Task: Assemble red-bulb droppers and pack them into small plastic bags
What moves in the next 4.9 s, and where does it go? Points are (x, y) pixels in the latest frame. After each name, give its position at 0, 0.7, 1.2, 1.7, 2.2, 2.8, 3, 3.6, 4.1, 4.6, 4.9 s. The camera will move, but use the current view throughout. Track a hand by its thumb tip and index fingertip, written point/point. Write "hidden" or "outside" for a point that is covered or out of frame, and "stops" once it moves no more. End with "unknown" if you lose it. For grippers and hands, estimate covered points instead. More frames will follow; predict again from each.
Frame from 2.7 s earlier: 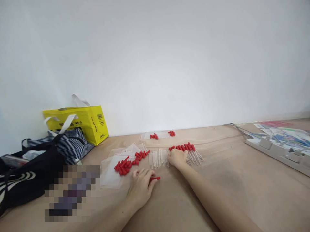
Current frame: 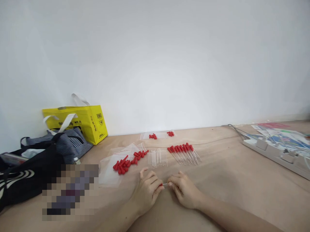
red rubber bulb: (159, 185) (169, 149) (167, 150) hidden hidden hidden hidden hidden hidden hidden hidden
clear glass dropper tube: (167, 185) (174, 157) hidden hidden hidden hidden hidden hidden hidden hidden hidden
red rubber bulb: hidden hidden (133, 162) (135, 162) (156, 181) (158, 176) (158, 178) (158, 184) (158, 186) (165, 159) (178, 149)
clear glass dropper tube: hidden hidden hidden (165, 158) (169, 155) (170, 178) (169, 181) (168, 182) (168, 184) (172, 166) (183, 156)
left hand: (162, 184)/(163, 189) (139, 167)/(137, 160) (136, 163)/(134, 161) (137, 164)/(137, 164) (157, 182)/(159, 184) (159, 177)/(162, 180) (160, 177)/(163, 180) (162, 183)/(162, 188) (163, 186)/(163, 191) (152, 170)/(152, 160) (134, 162)/(135, 160)
right hand: (171, 183)/(170, 191) (176, 156)/(174, 154) (171, 154)/(172, 156) (167, 156)/(169, 157) (173, 158)/(171, 160) (176, 183)/(173, 185) (174, 185)/(173, 188) (174, 182)/(170, 185) (171, 181)/(170, 187) (177, 168)/(174, 170) (182, 152)/(181, 155)

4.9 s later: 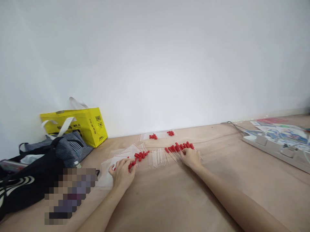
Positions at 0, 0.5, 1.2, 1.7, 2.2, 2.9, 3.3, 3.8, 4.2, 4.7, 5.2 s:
red rubber bulb: hidden (132, 163) (142, 162) (159, 181) (157, 174) (158, 183) (158, 180) (158, 183) (171, 150) (171, 150) hidden
clear glass dropper tube: hidden hidden (167, 155) (174, 169) (168, 176) (169, 181) (168, 179) (168, 181) (179, 158) hidden hidden
left hand: (135, 164)/(135, 162) (135, 162)/(133, 162) (141, 165)/(142, 166) (159, 181)/(163, 182) (159, 175)/(162, 175) (163, 183)/(164, 184) (162, 181)/(163, 182) (161, 184)/(162, 188) (146, 172)/(144, 158) (133, 169)/(132, 164) (132, 167)/(131, 163)
right hand: (182, 151)/(181, 155) (172, 154)/(173, 158) (170, 155)/(171, 155) (181, 172)/(174, 173) (172, 179)/(170, 183) (174, 181)/(170, 185) (171, 179)/(168, 182) (174, 180)/(171, 183) (180, 160)/(176, 159) (176, 157)/(175, 158) (167, 154)/(169, 157)

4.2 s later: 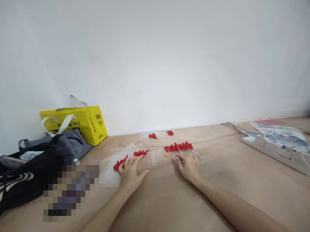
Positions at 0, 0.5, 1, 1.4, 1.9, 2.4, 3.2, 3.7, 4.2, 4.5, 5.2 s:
red rubber bulb: hidden (130, 165) (131, 164) (131, 160) (156, 173) (156, 173) (158, 185) (158, 185) (158, 168) (166, 150) hidden
clear glass dropper tube: hidden hidden hidden (163, 157) (176, 168) (168, 174) (168, 183) (168, 182) (168, 171) (171, 158) hidden
left hand: (145, 171)/(143, 157) (132, 167)/(131, 163) (131, 165)/(131, 162) (130, 160)/(131, 161) (157, 175)/(161, 174) (159, 175)/(162, 176) (162, 185)/(164, 188) (163, 185)/(164, 188) (155, 172)/(155, 166) (133, 167)/(129, 163) (126, 166)/(126, 164)
right hand: (179, 159)/(175, 159) (175, 156)/(174, 157) (167, 154)/(169, 156) (165, 153)/(167, 155) (181, 172)/(176, 171) (171, 178)/(167, 180) (174, 183)/(169, 185) (171, 181)/(167, 188) (172, 173)/(165, 172) (172, 157)/(170, 157) (166, 156)/(168, 157)

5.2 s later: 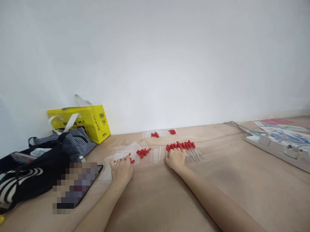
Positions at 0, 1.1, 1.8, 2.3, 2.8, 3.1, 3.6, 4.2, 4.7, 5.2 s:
red rubber bulb: (132, 162) (156, 170) (157, 176) (160, 180) (166, 151) (166, 149) hidden hidden hidden hidden
clear glass dropper tube: (166, 157) (168, 168) (167, 175) (169, 178) (174, 157) hidden hidden hidden hidden hidden
red rubber bulb: hidden (138, 163) (138, 163) (138, 163) (137, 163) (137, 163) (143, 163) (151, 168) (157, 171) (160, 179)
clear glass dropper tube: hidden hidden hidden hidden hidden hidden (162, 155) (171, 162) (167, 174) (169, 177)
left hand: (129, 164)/(129, 161) (158, 172)/(159, 172) (160, 176)/(163, 179) (162, 180)/(164, 183) (146, 164)/(144, 158) (140, 162)/(139, 161) (141, 164)/(146, 160) (153, 169)/(155, 170) (158, 173)/(160, 173) (161, 179)/(164, 182)
right hand: (169, 154)/(170, 155) (176, 173)/(167, 171) (177, 176)/(167, 177) (173, 176)/(170, 181) (173, 157)/(171, 156) (170, 153)/(170, 154) (164, 153)/(165, 155) (176, 165)/(173, 166) (173, 177)/(170, 181) (176, 176)/(173, 180)

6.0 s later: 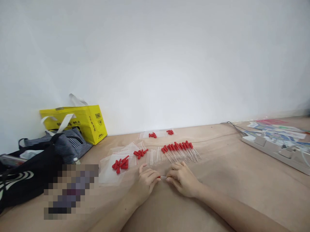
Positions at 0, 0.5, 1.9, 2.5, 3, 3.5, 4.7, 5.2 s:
red rubber bulb: (158, 177) (165, 149) hidden hidden hidden hidden hidden hidden
clear glass dropper tube: (165, 177) (170, 156) hidden hidden hidden hidden hidden hidden
red rubber bulb: hidden hidden (142, 153) (150, 172) (156, 171) (155, 171) (159, 177) (185, 146)
clear glass dropper tube: hidden hidden (161, 157) (165, 158) (167, 170) (165, 172) (166, 177) (190, 155)
left hand: (158, 177)/(163, 180) (135, 166)/(132, 161) (140, 153)/(140, 155) (151, 173)/(153, 174) (156, 174)/(158, 173) (157, 172)/(159, 171) (161, 178)/(163, 181) (147, 171)/(147, 161)
right hand: (169, 178)/(169, 182) (171, 154)/(170, 154) (167, 160)/(167, 162) (172, 162)/(170, 162) (173, 172)/(169, 174) (170, 175)/(167, 178) (170, 177)/(166, 181) (188, 152)/(187, 151)

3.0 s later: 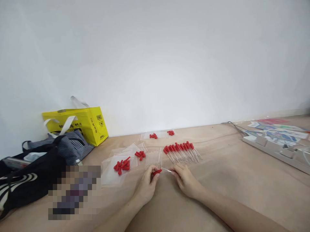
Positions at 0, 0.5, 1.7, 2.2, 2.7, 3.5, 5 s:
red rubber bulb: (157, 172) (156, 171) (160, 178) (186, 147) (185, 146) hidden hidden
clear glass dropper tube: (168, 170) (167, 173) (167, 178) (191, 155) hidden hidden hidden
red rubber bulb: hidden hidden hidden hidden hidden (145, 153) (160, 180)
clear glass dropper tube: hidden hidden hidden hidden hidden (161, 156) (168, 179)
left hand: (158, 174)/(159, 173) (158, 173)/(161, 172) (162, 179)/(165, 182) (148, 171)/(148, 161) (141, 161)/(141, 160) (145, 152)/(144, 155) (162, 181)/(164, 186)
right hand: (174, 173)/(170, 175) (172, 176)/(169, 179) (171, 178)/(168, 182) (189, 153)/(187, 151) (181, 153)/(181, 155) (163, 158)/(165, 160) (172, 178)/(169, 182)

